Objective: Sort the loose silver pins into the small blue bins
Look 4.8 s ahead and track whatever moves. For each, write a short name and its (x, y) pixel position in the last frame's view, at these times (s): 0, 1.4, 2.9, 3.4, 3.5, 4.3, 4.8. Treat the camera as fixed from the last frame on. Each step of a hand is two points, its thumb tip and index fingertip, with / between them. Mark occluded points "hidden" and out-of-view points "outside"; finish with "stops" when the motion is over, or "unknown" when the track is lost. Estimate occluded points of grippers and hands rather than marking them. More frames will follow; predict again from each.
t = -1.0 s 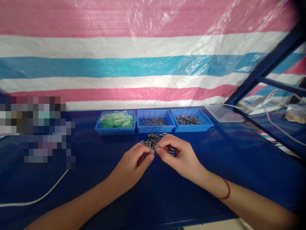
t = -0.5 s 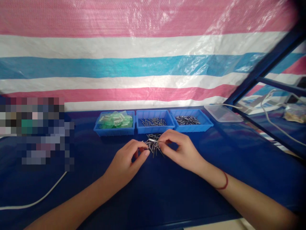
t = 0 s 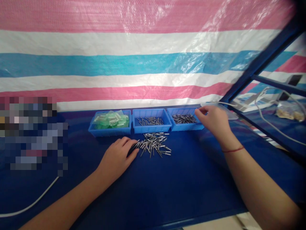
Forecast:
left hand: (137, 150)/(138, 143) (144, 149)/(143, 148) (142, 156)/(140, 157) (140, 148)/(141, 150) (142, 149)/(143, 150) (144, 151)/(146, 150) (144, 153)/(146, 151)
right hand: (197, 111)/(198, 113) (150, 152)/(147, 152) (184, 114)/(183, 112) (153, 147)/(151, 141) (151, 151)/(148, 148) (151, 153)/(148, 153) (154, 150)/(152, 150)

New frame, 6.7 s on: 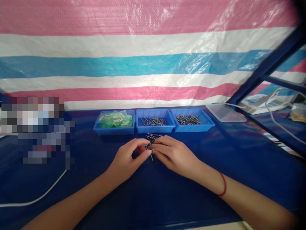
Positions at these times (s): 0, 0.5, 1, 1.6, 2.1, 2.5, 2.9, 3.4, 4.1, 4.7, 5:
silver pin: (151, 149) (149, 148) (152, 146) (186, 113) hidden hidden hidden hidden hidden hidden hidden
silver pin: hidden hidden hidden hidden (144, 147) (149, 146) (153, 149) (152, 148) (182, 113) hidden hidden
left hand: (148, 152)/(150, 145) (146, 149)/(146, 149) (146, 149)/(147, 149) (146, 154)/(145, 148) (141, 149)/(142, 149) (143, 146)/(145, 148) (151, 154)/(153, 157) (150, 153)/(150, 153) (144, 154)/(140, 151) (140, 152)/(139, 153) (141, 146)/(141, 147)
right hand: (154, 153)/(150, 153) (153, 154)/(147, 153) (156, 149)/(151, 148) (191, 113)/(188, 114) (170, 131)/(167, 130) (152, 153)/(151, 148) (155, 150)/(155, 153) (155, 149)/(155, 152) (186, 117)/(185, 118) (163, 138)/(162, 138) (153, 152)/(149, 147)

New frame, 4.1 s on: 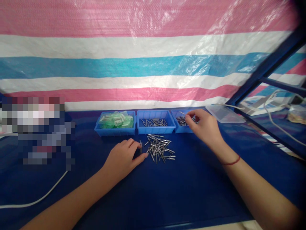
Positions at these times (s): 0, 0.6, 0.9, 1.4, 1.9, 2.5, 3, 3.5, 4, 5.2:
silver pin: hidden (145, 150) (147, 148) (152, 149) (152, 149) (155, 139) hidden hidden hidden hidden
silver pin: hidden hidden hidden hidden hidden hidden (146, 148) (150, 148) (151, 151) (159, 137)
left hand: (146, 155)/(141, 152) (141, 152)/(140, 154) (142, 147)/(143, 147) (149, 153)/(152, 152) (150, 155)/(152, 154) (149, 153)/(149, 149) (141, 151)/(140, 151) (146, 151)/(146, 151) (148, 151)/(147, 153) (147, 152)/(147, 147)
right hand: (186, 118)/(185, 119) (165, 139)/(164, 139) (155, 152)/(151, 148) (156, 151)/(155, 151) (156, 151)/(154, 150) (162, 142)/(160, 145) (180, 121)/(178, 120) (154, 151)/(151, 150) (153, 155)/(150, 154) (165, 139)/(164, 140)

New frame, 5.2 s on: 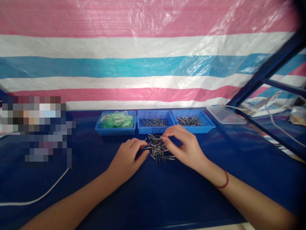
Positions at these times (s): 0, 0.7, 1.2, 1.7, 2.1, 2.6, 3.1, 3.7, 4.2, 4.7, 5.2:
silver pin: hidden (147, 148) (152, 149) (151, 150) (152, 149) (156, 142) hidden hidden hidden hidden hidden
silver pin: hidden (150, 158) (150, 158) (150, 158) (150, 158) (150, 158) (151, 158) (151, 151) (151, 150) (154, 148) (183, 117)
left hand: (147, 152)/(147, 147) (142, 148)/(142, 150) (148, 152)/(150, 152) (148, 151)/(148, 151) (147, 151)/(148, 151) (148, 153)/(149, 145) (147, 157)/(148, 159) (147, 150)/(148, 144) (148, 150)/(148, 150) stops
right hand: (165, 139)/(164, 140) (180, 121)/(178, 124) (154, 153)/(151, 153) (154, 154)/(150, 154) (155, 152)/(152, 152) (162, 143)/(161, 146) (187, 116)/(186, 117) (154, 154)/(152, 157) (154, 153)/(153, 157) (157, 151)/(156, 153) (189, 116)/(186, 120)

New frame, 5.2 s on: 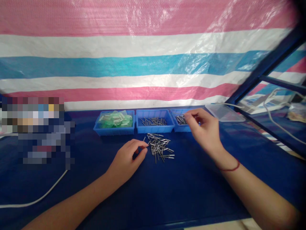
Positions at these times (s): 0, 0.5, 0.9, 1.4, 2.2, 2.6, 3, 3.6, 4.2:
silver pin: hidden hidden (150, 147) (150, 150) (149, 148) (151, 146) (170, 122) hidden hidden
left hand: (145, 150)/(148, 148) (144, 149)/(148, 145) (143, 150)/(148, 147) (146, 152)/(152, 143) (146, 148)/(147, 147) (146, 149)/(147, 147) (150, 156)/(153, 149) (149, 157)/(150, 157) (147, 150)/(150, 147)
right hand: (187, 115)/(185, 119) (176, 124)/(175, 120) (155, 148)/(154, 149) (153, 154)/(151, 156) (152, 151)/(150, 155) (155, 149)/(151, 150) (178, 123)/(175, 126) (174, 125)/(173, 128) (154, 149)/(154, 148)

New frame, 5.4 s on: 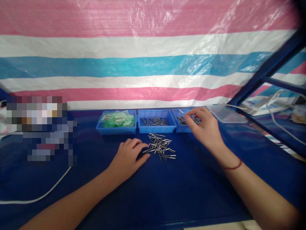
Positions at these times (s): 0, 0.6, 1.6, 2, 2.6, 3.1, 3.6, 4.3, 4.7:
silver pin: (148, 151) (152, 149) (152, 149) (153, 144) hidden hidden hidden hidden hidden
silver pin: hidden hidden hidden hidden (150, 153) (152, 150) (151, 149) (151, 148) (167, 126)
left hand: (148, 155)/(149, 148) (149, 151)/(147, 150) (149, 151)/(148, 152) (150, 152)/(149, 148) (146, 152)/(145, 154) (149, 150)/(148, 143) (148, 148)/(148, 148) (149, 150)/(151, 149) (150, 150)/(151, 148)
right hand: (186, 118)/(184, 119) (156, 149)/(155, 145) (157, 150)/(156, 150) (160, 145)/(158, 147) (171, 129)/(169, 128) (156, 150)/(155, 155) (154, 150)/(152, 154) (154, 151)/(153, 150) (175, 127)/(174, 129)

